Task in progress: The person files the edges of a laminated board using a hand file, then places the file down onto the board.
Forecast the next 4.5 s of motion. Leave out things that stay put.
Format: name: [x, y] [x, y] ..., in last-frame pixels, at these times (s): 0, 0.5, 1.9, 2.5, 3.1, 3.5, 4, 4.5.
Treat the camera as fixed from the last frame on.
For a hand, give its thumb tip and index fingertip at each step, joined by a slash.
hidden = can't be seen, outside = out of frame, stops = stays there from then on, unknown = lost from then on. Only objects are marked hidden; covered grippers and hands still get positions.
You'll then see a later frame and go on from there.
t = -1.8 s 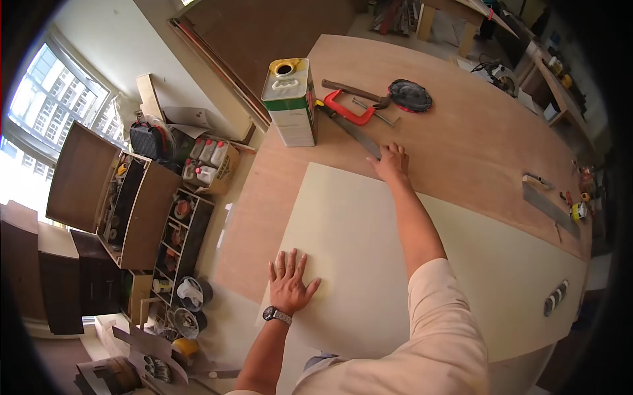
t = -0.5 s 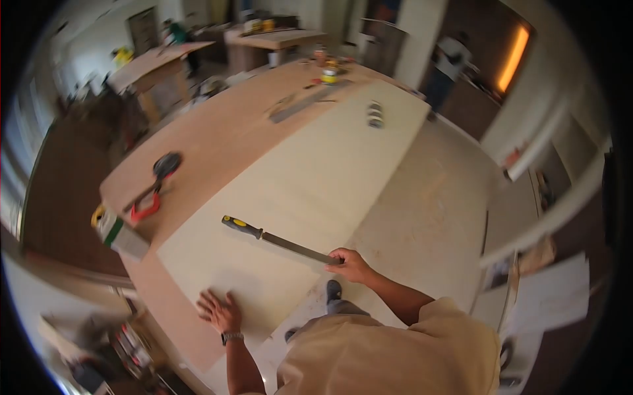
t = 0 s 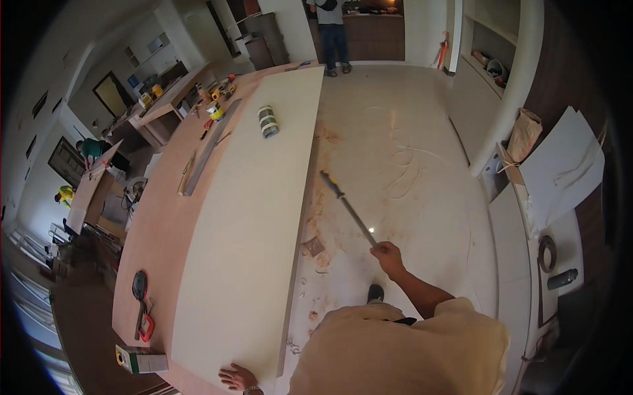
flat metal hand file with black and yellow handle: [350, 209] [406, 212] [384, 100] [322, 65] [313, 67] [302, 55] [316, 62] [318, 66]
left hand: [232, 364]/[220, 371] [296, 256]/[276, 247] [314, 107]/[307, 106] [324, 64]/[320, 66] [312, 68]/[313, 71] [311, 56]/[312, 57] [317, 63]/[315, 63] [316, 66]/[315, 66]
right hand: [371, 249]/[376, 246] [411, 239]/[414, 242] [393, 113]/[398, 115] [340, 62]/[338, 63] [324, 52]/[325, 52] [320, 68]/[322, 69] [321, 69]/[322, 70] [326, 62]/[326, 66]

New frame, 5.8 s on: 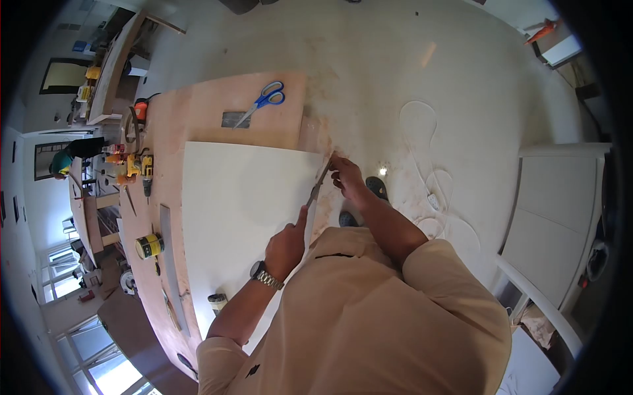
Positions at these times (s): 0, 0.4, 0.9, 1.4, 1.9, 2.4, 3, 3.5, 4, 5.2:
flat metal hand file with black and yellow handle: [312, 197] [299, 231] [296, 233] [307, 219] [290, 255] [303, 245] [304, 258] [285, 291] [266, 286] [273, 229]
left hand: [294, 238]/[300, 208] [279, 268]/[283, 239] [278, 283]/[284, 252] [294, 262]/[294, 233] [276, 299]/[277, 275] [291, 287]/[293, 261] [292, 293]/[297, 267] [280, 322]/[275, 308] [286, 301]/[288, 298] [297, 251]/[295, 251]
right hand: [333, 155]/[331, 164] [338, 169]/[335, 177] [318, 176]/[319, 184] [326, 168]/[326, 176] [309, 206]/[310, 206] [319, 199]/[319, 201] [318, 216]/[318, 218] [371, 250]/[374, 246] [432, 230]/[435, 229] [281, 158]/[281, 155]

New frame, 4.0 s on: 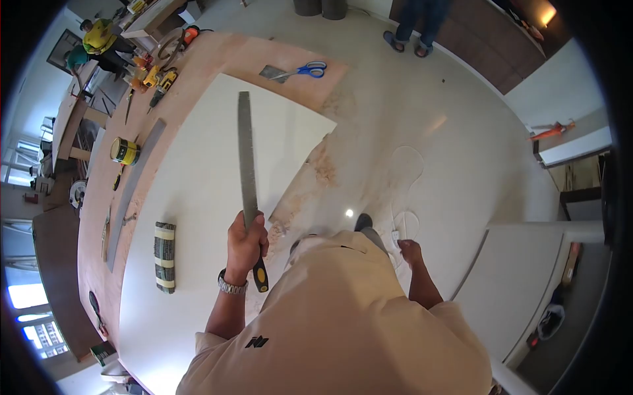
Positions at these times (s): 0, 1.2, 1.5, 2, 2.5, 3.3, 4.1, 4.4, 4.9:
flat metal hand file with black and yellow handle: [249, 193] [276, 153] [267, 169] [327, 212] [331, 142] [320, 130] [325, 116] [323, 126] [342, 101]
left hand: [261, 217]/[263, 218] [290, 178]/[286, 181] [291, 175]/[291, 178] [329, 199]/[321, 207] [330, 133]/[323, 143] [317, 128]/[313, 135] [324, 111]/[322, 120] [321, 129]/[321, 124] [344, 91]/[340, 109]
right hand: [398, 241]/[400, 244] [309, 104]/[308, 105] [328, 95]/[326, 96] [292, 95]/[285, 95] [274, 129]/[257, 132] [274, 131]/[254, 135] [276, 130]/[254, 134] [276, 130]/[255, 135] [289, 137]/[277, 150]

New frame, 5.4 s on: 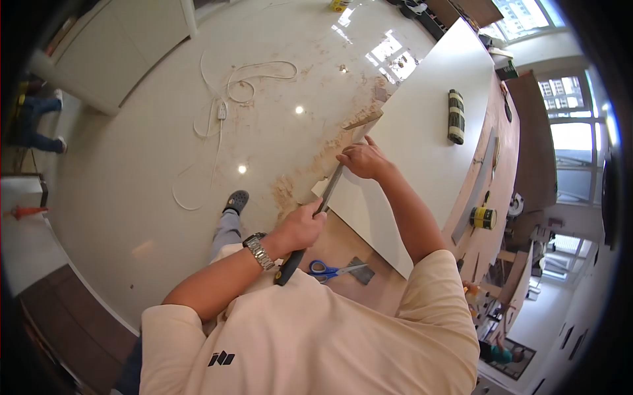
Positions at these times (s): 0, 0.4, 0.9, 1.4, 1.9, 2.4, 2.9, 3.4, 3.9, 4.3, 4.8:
flat metal hand file with black and yellow handle: [322, 202] [318, 202] [316, 194] [327, 199] [324, 191] [248, 188] [216, 219] [289, 214] [318, 201] [319, 204] [314, 202]
left hand: [322, 213]/[320, 200] [317, 208]/[314, 197] [307, 198]/[309, 187] [321, 206]/[321, 196] [321, 195]/[321, 190] [249, 188]/[254, 185] [216, 222]/[219, 214] [285, 228]/[288, 213] [321, 200]/[323, 202] [320, 210]/[319, 202] [317, 203]/[317, 200]
right hand: [340, 156]/[345, 160] [335, 161]/[343, 163] [336, 156]/[341, 156] [342, 150]/[349, 151] [342, 154]/[348, 156] [345, 167]/[344, 163] [326, 170]/[328, 170] [370, 200]/[387, 193] [376, 197]/[393, 191] unknown

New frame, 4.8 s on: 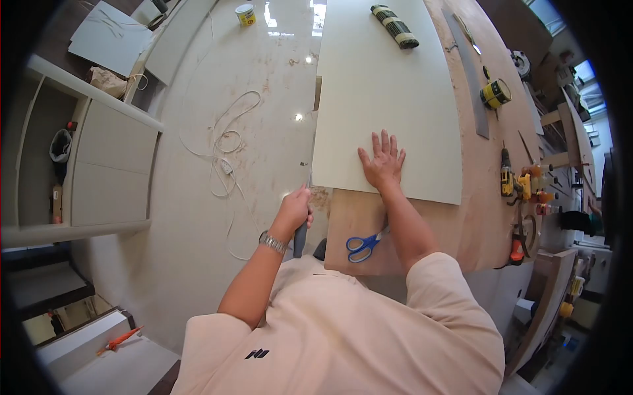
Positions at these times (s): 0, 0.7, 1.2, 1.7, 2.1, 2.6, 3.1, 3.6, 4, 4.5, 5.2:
flat metal hand file with black and yellow handle: [307, 193] [236, 222] [177, 217] [168, 72] [272, 40] [315, 68] [307, 81] [323, 93] [328, 95] [323, 102] [312, 82]
left hand: [307, 192]/[311, 189] [235, 222]/[241, 225] [178, 212]/[177, 218] [163, 100]/[171, 94] [250, 49]/[249, 56] [302, 50]/[302, 47] [303, 60]/[310, 59] [320, 73]/[327, 68] [320, 72]/[327, 67] [317, 80]/[323, 76] [315, 61]/[325, 61]

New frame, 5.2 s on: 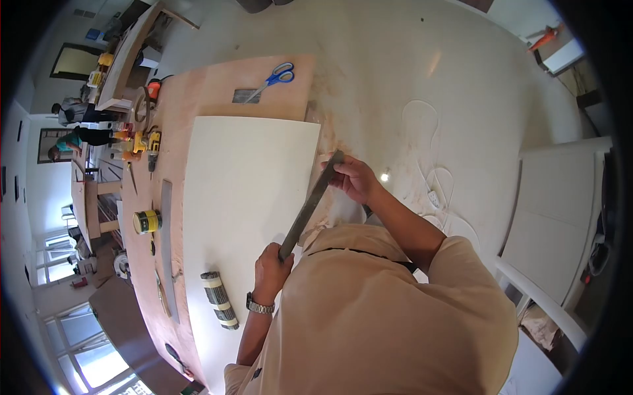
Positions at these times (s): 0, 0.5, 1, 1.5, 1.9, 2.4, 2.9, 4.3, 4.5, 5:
flat metal hand file with black and yellow handle: [298, 227] [260, 249] [251, 268] [253, 256] [251, 262] [245, 267] [255, 259] [246, 215] [264, 200] [288, 182]
left hand: [292, 256]/[281, 254] [273, 270]/[268, 273] [263, 275]/[263, 280] [269, 272]/[268, 276] [266, 273]/[266, 278] [259, 274]/[261, 281] [267, 274]/[265, 278] [250, 247]/[253, 257] [262, 229]/[262, 240] [282, 197]/[271, 207]
right hand: [337, 163]/[328, 155] [268, 207]/[266, 183] [281, 232]/[269, 204] [281, 233]/[269, 205] [275, 235]/[267, 200] [257, 254]/[247, 232] [355, 155]/[360, 150] [320, 138]/[315, 147] [320, 143]/[315, 153] [334, 132]/[330, 137]

